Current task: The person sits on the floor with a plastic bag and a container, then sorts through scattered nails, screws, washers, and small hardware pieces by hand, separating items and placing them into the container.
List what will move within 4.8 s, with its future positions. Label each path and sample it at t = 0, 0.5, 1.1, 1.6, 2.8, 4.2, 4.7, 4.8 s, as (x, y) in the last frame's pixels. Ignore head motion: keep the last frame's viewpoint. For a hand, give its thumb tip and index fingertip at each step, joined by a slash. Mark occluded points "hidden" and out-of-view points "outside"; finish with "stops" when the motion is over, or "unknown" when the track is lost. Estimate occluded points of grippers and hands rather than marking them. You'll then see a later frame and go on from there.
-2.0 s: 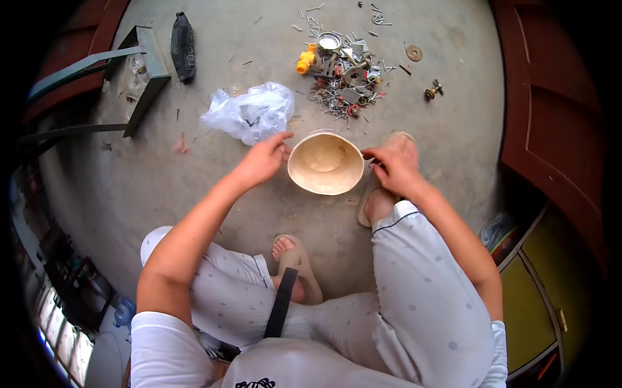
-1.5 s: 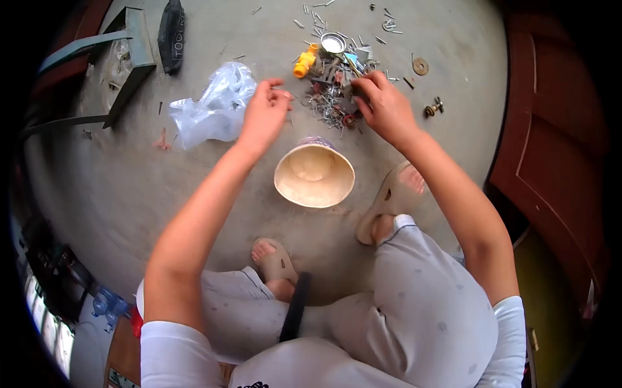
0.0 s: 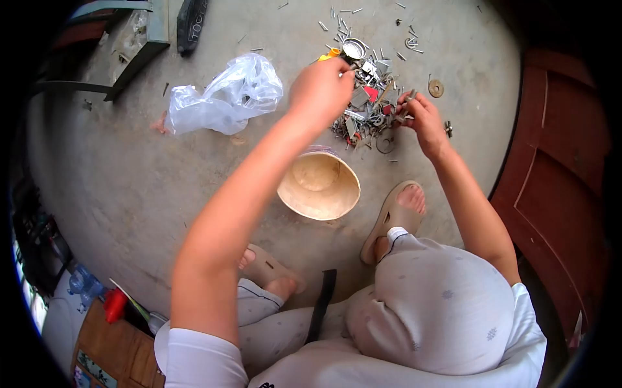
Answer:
dark brass valve: (401, 109) (404, 132) (436, 111) (458, 93) stops
square metal plate: hidden hidden (358, 100) (358, 100) (348, 134) (327, 175) stops
left hand: (352, 73)/(342, 78) (351, 79)/(356, 73) (316, 114)/(310, 110) (344, 104)/(328, 99) (311, 137)/(295, 144) (326, 116)/(325, 106) (327, 106)/(328, 120) (332, 109)/(331, 122)
right hand: (407, 99)/(399, 101) (398, 119)/(389, 119) (423, 114)/(427, 108) (458, 97)/(464, 87) (360, 136)/(348, 124) (371, 145)/(362, 136) (363, 128)/(358, 115) (350, 126)/(346, 111)

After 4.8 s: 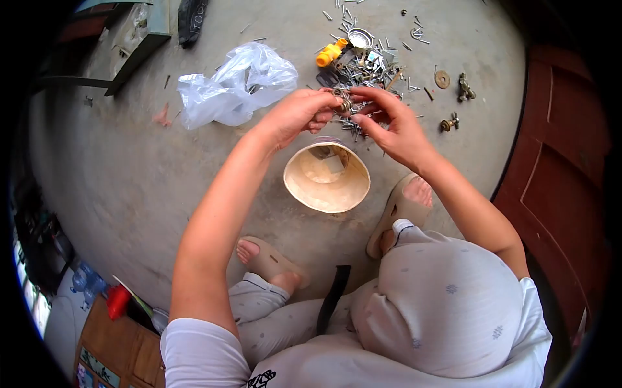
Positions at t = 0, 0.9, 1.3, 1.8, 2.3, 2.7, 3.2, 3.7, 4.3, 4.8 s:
yellow plastic faucet: (331, 52) (331, 52) (313, 48) (291, 56) (345, 76) (356, 81) (378, 90) (366, 84) (354, 57) (354, 67)
small metal fitting: (345, 102) (335, 164) hidden hidden hidden hidden hidden hidden hidden hidden
left hand: (339, 97)/(338, 111) (332, 68)/(317, 72) (292, 47)/(302, 69) (268, 55)/(277, 79) (319, 84)/(332, 110) (358, 100)/(359, 116) (381, 110)/(372, 106) (366, 100)/(368, 113) (344, 66)/(357, 100) (342, 70)/(359, 102)
right hand: (358, 115)/(353, 99) (349, 168)/(342, 156) (377, 77)/(374, 68) (384, 80)/(386, 79) (367, 122)/(363, 88) (377, 100)/(374, 81) (393, 75)/(376, 87) (393, 77)/(382, 82) (395, 89)/(376, 107) (396, 82)/(392, 111)

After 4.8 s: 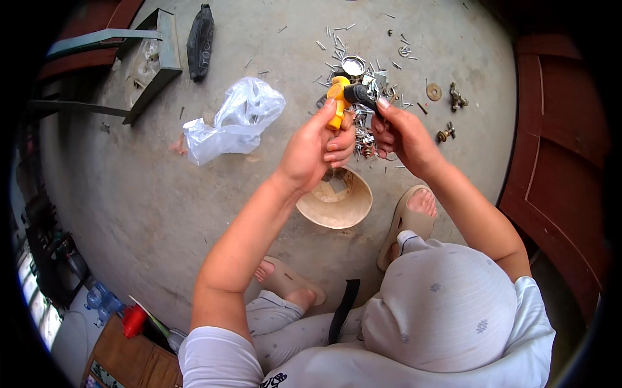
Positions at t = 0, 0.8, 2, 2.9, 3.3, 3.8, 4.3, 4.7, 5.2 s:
yellow plastic faucet: (341, 95) (352, 108) (371, 132) (376, 131) (368, 129) (347, 176) (395, 151) (452, 134) (461, 126)
small metal nut: hidden hidden hidden hidden (331, 150) (322, 131) (300, 115) (277, 105) hidden
left hand: (330, 100)/(347, 126) (343, 120)/(354, 140) (354, 145)/(347, 122) (362, 134)/(355, 133) (335, 109)/(354, 133) (306, 101)/(335, 113) (307, 117)/(301, 112) (286, 111)/(276, 99) (329, 113)/(315, 102)
right hand: (380, 104)/(379, 130) (386, 87)/(382, 103) (386, 95)/(374, 104) (394, 94)/(374, 103) (392, 92)/(373, 101) (372, 122)/(362, 132) (413, 118)/(405, 126) (451, 107)/(453, 106) (359, 69)/(358, 65)

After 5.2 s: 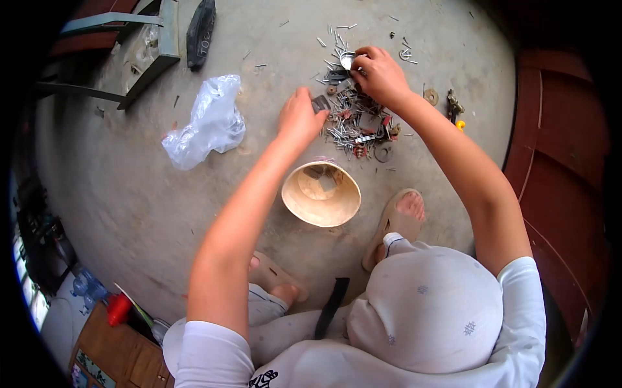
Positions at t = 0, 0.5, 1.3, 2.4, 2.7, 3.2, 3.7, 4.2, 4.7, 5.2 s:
round metal lid: (349, 61) (397, 75) (437, 77) stops
black plastic buckle: (320, 104) (324, 103) (314, 99) (345, 99) (351, 115) (443, 118) (438, 111) stops
left hand: (324, 111)/(311, 99) (327, 108)/(314, 93) (309, 91)/(316, 94) (333, 103)/(335, 104) (333, 108)/(334, 106) (312, 109)/(309, 103) (330, 120)/(324, 113) (342, 145)/(336, 108) (343, 135)/(341, 111) (343, 133)/(342, 115)
right hand: (357, 69)/(357, 65) (411, 77)/(405, 76) (378, 103)/(380, 97) (351, 96)/(351, 96) (355, 109)/(347, 105) (444, 110)/(444, 102) (365, 119)/(359, 108) (377, 138)/(396, 102) (370, 135)/(387, 110) (364, 137)/(372, 113)

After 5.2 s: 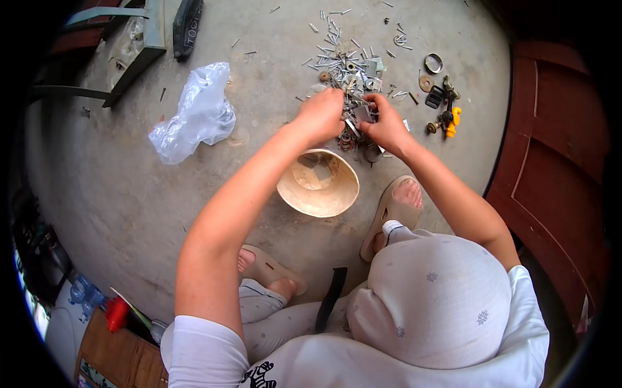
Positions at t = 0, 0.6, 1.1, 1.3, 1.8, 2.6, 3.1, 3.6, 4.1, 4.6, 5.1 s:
clear plastic bag: (195, 113) (195, 113) (195, 113) (195, 113) (195, 113) (195, 113) (195, 113) (195, 113) (188, 120) (189, 174) (189, 174)
handful of nails and hardware: (356, 116) (345, 171) (321, 175) (321, 175) (321, 175) (321, 175) (321, 175) hidden hidden hidden hidden
handful of nails and hardware: hidden hidden hidden hidden (353, 123) (353, 114) (352, 113) (319, 185) (317, 176) stops
left hand: (338, 119)/(337, 101) (328, 188)/(322, 155) (314, 196)/(315, 178) (317, 165)/(318, 155) (334, 119)/(319, 96) (352, 122)/(334, 100) (345, 115)/(343, 101) (315, 199)/(312, 172) (188, 133)/(188, 120) (196, 99)/(187, 95) (168, 87)/(158, 85)
right hand: (360, 123)/(367, 99) (350, 179)/(345, 147) (354, 188)/(340, 169) (398, 145)/(395, 127) (397, 152)/(398, 127) (362, 127)/(364, 100) (354, 120)/(355, 101) (334, 194)/(320, 173) (348, 92)/(340, 82) (359, 89)/(356, 82) (389, 47)/(386, 39)

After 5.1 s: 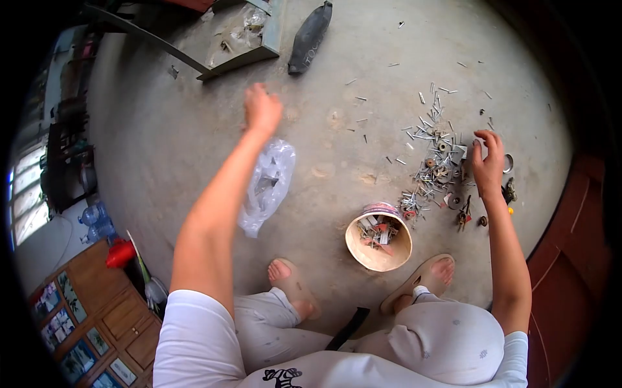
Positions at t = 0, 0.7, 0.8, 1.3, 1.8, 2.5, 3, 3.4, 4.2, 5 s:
handful of nails and washers: hidden hidden hidden (437, 171) (437, 171) (430, 169) (419, 220) (384, 244) (374, 242) (374, 242)
left hand: (273, 94)/(264, 88) (390, 124)/(385, 115) (371, 93)/(364, 80) (411, 127)/(409, 121) (408, 180)/(402, 136) (425, 174)/(427, 146) (406, 234)/(411, 199) (374, 264)/(379, 236) (359, 279)/(361, 274) (378, 179)/(371, 150)
right hand: (478, 143)/(478, 135) (454, 128)/(454, 127) (475, 109)/(476, 105) (435, 122)/(438, 118) (455, 190)/(476, 158) (433, 173)/(435, 155) (426, 235)/(427, 205) (400, 260)/(392, 243) (428, 205)/(420, 194) (427, 187)/(422, 175)

